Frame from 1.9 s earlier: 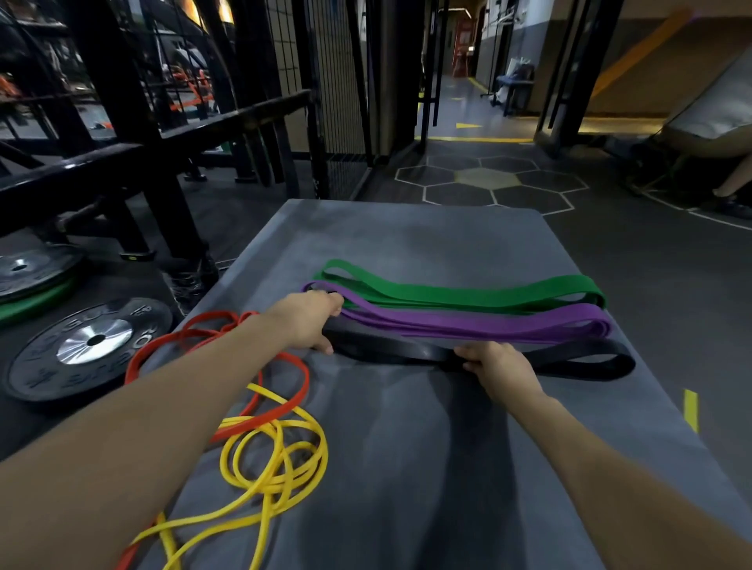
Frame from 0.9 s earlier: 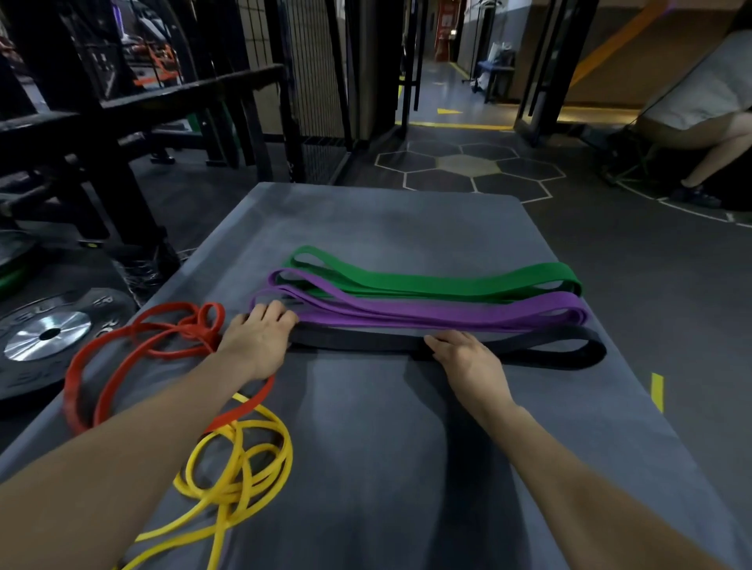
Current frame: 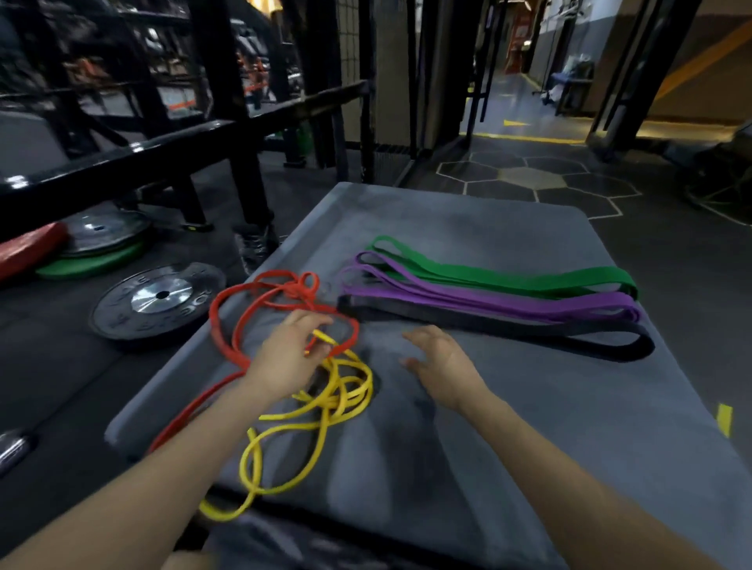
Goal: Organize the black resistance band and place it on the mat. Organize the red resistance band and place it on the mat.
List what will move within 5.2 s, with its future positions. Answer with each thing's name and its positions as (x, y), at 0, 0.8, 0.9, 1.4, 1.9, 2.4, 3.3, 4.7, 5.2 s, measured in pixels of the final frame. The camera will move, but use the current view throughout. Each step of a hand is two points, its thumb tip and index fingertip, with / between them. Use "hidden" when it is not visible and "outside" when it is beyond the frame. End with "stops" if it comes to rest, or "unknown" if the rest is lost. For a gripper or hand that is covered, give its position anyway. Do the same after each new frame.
red resistance band: (264, 308) (280, 323) (273, 323) (256, 332) (256, 325) (250, 321) (206, 283) (186, 331) (202, 331)
yellow resistance band: (317, 405) (317, 405) (317, 405) (317, 405) (317, 405) (317, 405) (286, 401) (289, 401) (306, 388)
left hand: (325, 349)/(331, 322) (264, 369)/(251, 361) (246, 366)/(230, 361) (208, 364)/(206, 365) (203, 369)/(186, 354) (218, 370)/(210, 378) (123, 239)/(128, 229) (100, 293)/(96, 283) (109, 294)/(109, 286)
right hand: (402, 359)/(403, 332) (313, 364)/(307, 349) (302, 373)/(290, 353) (283, 332)/(285, 337) (281, 318)/(300, 312) (252, 322)/(250, 324) (272, 383)/(293, 368) (327, 327)/(326, 319) (251, 383)/(245, 360)

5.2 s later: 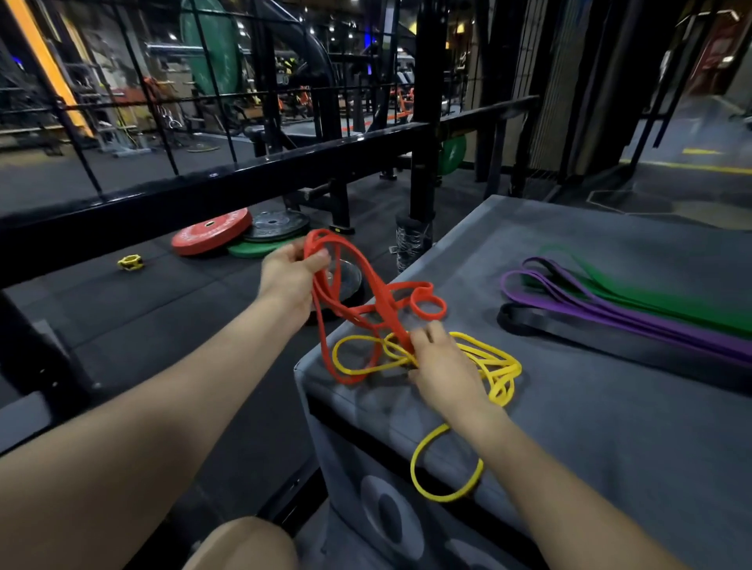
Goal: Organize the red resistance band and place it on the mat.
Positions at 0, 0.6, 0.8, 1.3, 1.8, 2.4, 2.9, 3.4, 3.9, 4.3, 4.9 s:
red resistance band: (364, 308) (348, 216) (365, 206) (465, 116) (579, 299) (670, 433) (623, 430) outside outside outside outside
yellow resistance band: (470, 378) (486, 377) (487, 375) (474, 394) stops
left hand: (325, 253)/(329, 245) (333, 145)/(343, 129) (356, 93)/(364, 61) outside (593, 4)/outside (623, 321)/(658, 313) (556, 350)/(577, 345) (684, 333)/(714, 347) unknown
right hand: (414, 361)/(411, 338) (445, 336)/(444, 335) (415, 342)/(430, 351) (432, 307)/(459, 254) (726, 401)/(725, 421) outside (693, 518)/(693, 502) outside unknown

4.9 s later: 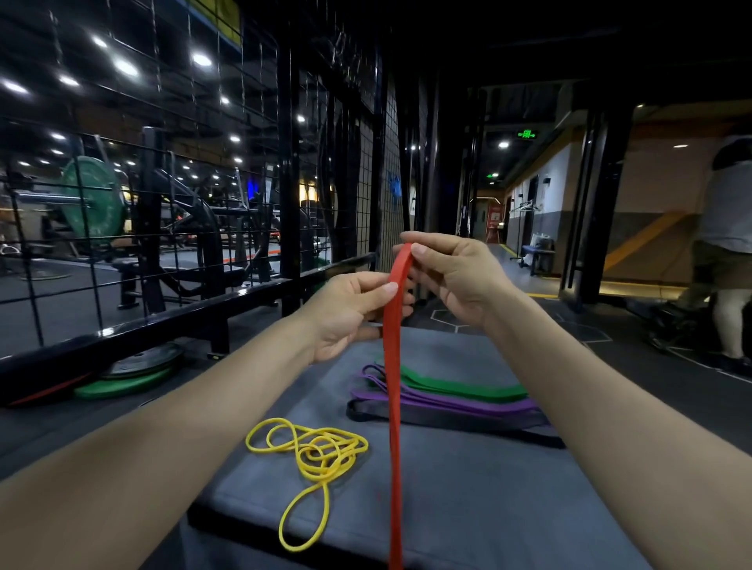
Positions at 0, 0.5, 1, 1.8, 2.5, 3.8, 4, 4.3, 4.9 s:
red resistance band: (394, 400) (396, 385) (440, 373) (423, 357) (409, 351) (434, 419) (412, 429) (401, 346) (401, 402)
left hand: (397, 285)/(412, 286) (375, 236)/(383, 233) (306, 256)/(310, 256) (279, 256)/(286, 259) (263, 254)/(269, 257) (413, 335)/(412, 362) (395, 304)/(398, 329) (342, 294)/(344, 313) (408, 335)/(417, 333)
right hand: (413, 248)/(400, 238) (383, 325)/(382, 321) (436, 353)/(423, 355) (416, 351)/(407, 368) (418, 353)/(401, 330) (422, 384)/(412, 375) (408, 389)/(408, 379) (428, 378)/(423, 381) (406, 311)/(405, 329)

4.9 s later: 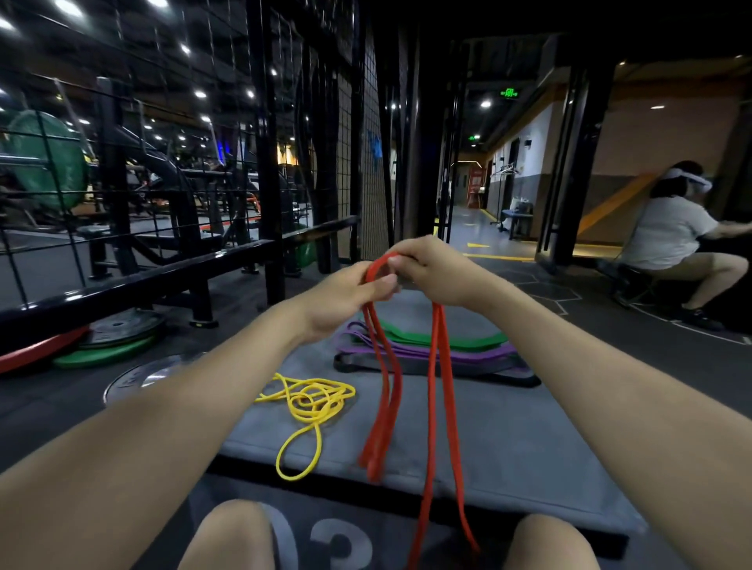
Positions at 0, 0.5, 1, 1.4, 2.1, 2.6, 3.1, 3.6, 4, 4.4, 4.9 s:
red resistance band: (385, 341) (385, 253) (372, 328) (406, 359) (402, 328) (473, 243) (384, 361) (371, 357) (361, 400) (375, 395) (370, 398)
left hand: (390, 280)/(399, 279) (351, 232)/(350, 245) (393, 274)/(394, 270) (386, 208)/(396, 227) (400, 159)/(407, 180) (419, 147)/(430, 160) (296, 278)/(308, 288) (264, 296)/(276, 304) (275, 310)/(284, 318) (276, 311)/(284, 317) (269, 305)/(279, 312)
right hand: (388, 258)/(387, 275) (420, 284)/(418, 291) (394, 244)/(390, 256) (407, 239)/(403, 237) (425, 223)/(423, 224) (492, 295)/(488, 293) (444, 401)/(445, 399) (465, 400)/(490, 415) (456, 458)/(479, 435) (491, 450)/(500, 440) (492, 424)/(480, 424)

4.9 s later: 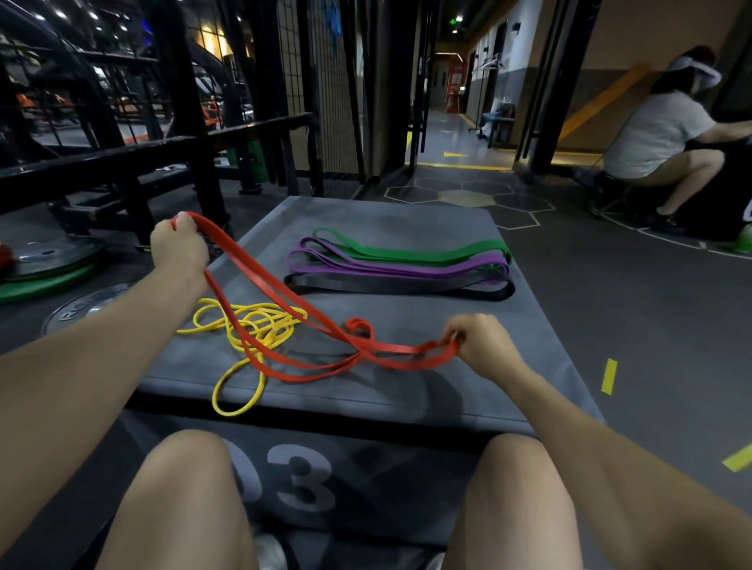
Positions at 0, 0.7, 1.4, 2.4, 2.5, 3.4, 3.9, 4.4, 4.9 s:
red resistance band: (317, 323) (303, 283) (330, 114) (333, 199) (342, 197) (383, 211) (391, 300) (392, 307) (386, 309)
left hand: (179, 216)/(193, 225) (262, 114)/(267, 128) outside (339, 108)/(351, 76) (349, 112)/(365, 65) (318, 235)/(326, 233) (334, 298)/(352, 295) (373, 316)/(374, 299) (359, 308)/(366, 298)
right hand: (456, 343)/(442, 343) (387, 236)/(378, 223) outside outside outside (518, 164)/(520, 166) (500, 297)/(500, 293) (518, 314)/(514, 292) (513, 316)/(523, 278)

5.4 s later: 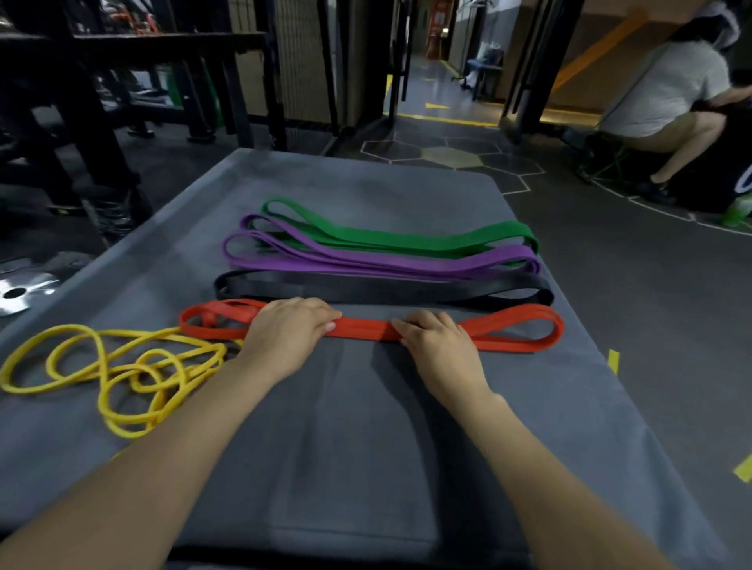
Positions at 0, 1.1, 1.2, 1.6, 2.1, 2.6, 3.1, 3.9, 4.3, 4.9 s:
red resistance band: (370, 329) (355, 325) (354, 327) (380, 330) (415, 332) (423, 324) (414, 325) (377, 324) (371, 318) (375, 319)
left hand: (335, 322)/(341, 308) (263, 342)/(277, 315) (259, 350)/(272, 326) (344, 358)/(356, 322) (417, 346)/(427, 311) (419, 324)/(434, 304) (412, 321)/(424, 308) (327, 366)/(327, 333) (272, 283)/(265, 279) (308, 324)/(303, 296)
right hand: (408, 355)/(398, 336) (377, 334)/(372, 311) (377, 339)/(371, 315) (439, 363)/(440, 335) (522, 354)/(526, 361) (544, 296)/(547, 308) (565, 319)/(557, 313) (428, 322)/(419, 311) stops

